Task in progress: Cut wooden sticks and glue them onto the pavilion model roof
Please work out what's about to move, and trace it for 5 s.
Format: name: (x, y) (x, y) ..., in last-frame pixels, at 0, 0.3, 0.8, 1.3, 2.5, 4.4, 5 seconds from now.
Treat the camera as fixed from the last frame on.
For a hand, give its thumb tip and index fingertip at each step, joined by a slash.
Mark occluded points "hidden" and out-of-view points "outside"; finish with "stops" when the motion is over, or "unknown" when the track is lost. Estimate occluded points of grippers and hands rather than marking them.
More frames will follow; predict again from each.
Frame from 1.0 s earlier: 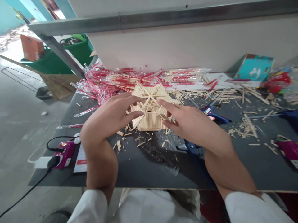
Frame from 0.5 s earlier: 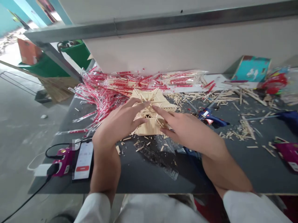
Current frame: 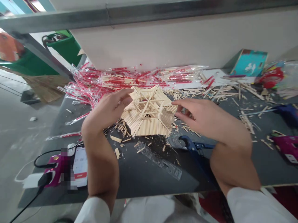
wooden stick pavilion model: (149, 111) (148, 112) (148, 111) (146, 108) (160, 100) (154, 108) (154, 111)
right hand: (179, 112)/(172, 105) (174, 112)/(175, 110) (170, 114)/(176, 96) (172, 102)/(174, 86) (191, 86)/(189, 79) (179, 119)/(179, 107) (175, 103)/(176, 106)

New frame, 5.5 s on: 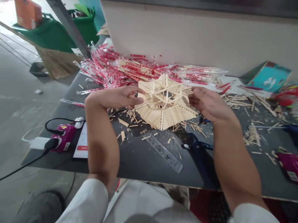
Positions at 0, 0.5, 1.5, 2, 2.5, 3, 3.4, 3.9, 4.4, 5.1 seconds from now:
clear plastic ruler: (163, 152) (163, 152) (153, 142) (151, 142) (164, 136) (184, 125) (179, 104) (178, 97) stops
left hand: (142, 105)/(146, 96) (145, 103)/(146, 95) (150, 92)/(146, 94) outside/(190, 218) (170, 151)/(184, 138) (159, 94)/(159, 88) (164, 96)/(162, 87) (167, 96)/(170, 90) (169, 93)/(170, 92) (169, 91)/(168, 92)
right hand: (191, 90)/(191, 92) (186, 94)/(187, 86) (158, 156)/(159, 147) (160, 151)/(161, 145) (163, 152)/(162, 146) (190, 135)/(187, 126) (199, 120)/(194, 110) (201, 111)/(192, 101) (202, 113)/(191, 100) (205, 113)/(191, 100)

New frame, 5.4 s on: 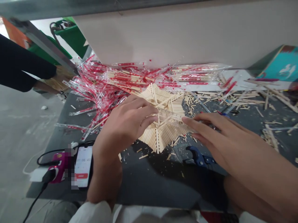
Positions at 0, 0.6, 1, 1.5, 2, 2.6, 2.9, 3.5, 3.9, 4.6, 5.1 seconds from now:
left hand: (156, 117)/(156, 117) (157, 117)/(159, 114) (158, 117)/(159, 114) (158, 118)/(159, 115) (157, 118)/(158, 116) (158, 118)/(159, 115) (158, 118)/(159, 115) (159, 116)/(159, 112) stops
right hand: (203, 137)/(184, 121) (201, 136)/(184, 121) (204, 137)/(183, 122) (201, 137)/(184, 121) (213, 142)/(185, 124) (200, 136)/(184, 122) (200, 136)/(184, 122) (201, 135)/(185, 122) (199, 135)/(183, 120) (198, 136)/(183, 123) (195, 135)/(185, 123)

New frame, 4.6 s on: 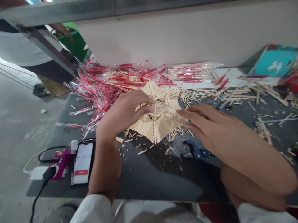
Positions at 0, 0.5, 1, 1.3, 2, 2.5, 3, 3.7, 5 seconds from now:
right hand: (191, 125)/(177, 114) (188, 124)/(179, 114) (188, 124)/(179, 114) (191, 124)/(179, 114) (194, 126)/(179, 113) (211, 129)/(181, 118) (208, 130)/(180, 116) (203, 125)/(179, 114) (192, 125)/(177, 113)

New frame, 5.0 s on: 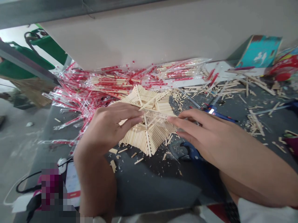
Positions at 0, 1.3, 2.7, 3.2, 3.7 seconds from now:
clear plastic ruler: (156, 117) (157, 119) (178, 178) (159, 196) (156, 186)
left hand: (142, 119)/(145, 117) (143, 120)/(144, 118) (175, 169)/(168, 163) (165, 170)/(161, 159) (160, 162)/(154, 153)
right hand: (186, 132)/(169, 121) (181, 131)/(170, 120) (178, 196)/(177, 172) (170, 153)/(165, 150) (167, 154)/(161, 150)

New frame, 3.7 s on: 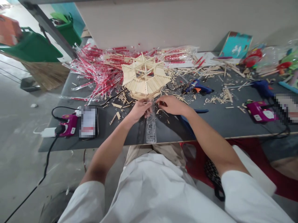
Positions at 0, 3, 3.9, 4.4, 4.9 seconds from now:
long wooden chopstick: hidden hidden (158, 117) (173, 108) (170, 121)
red and clear chopstick wrapper: hidden hidden (148, 123) (133, 118) (95, 74)
right hand: (160, 106)/(156, 105) (167, 108)/(164, 110) (168, 113)/(164, 105) (188, 99)/(184, 103) (188, 118)/(184, 120)

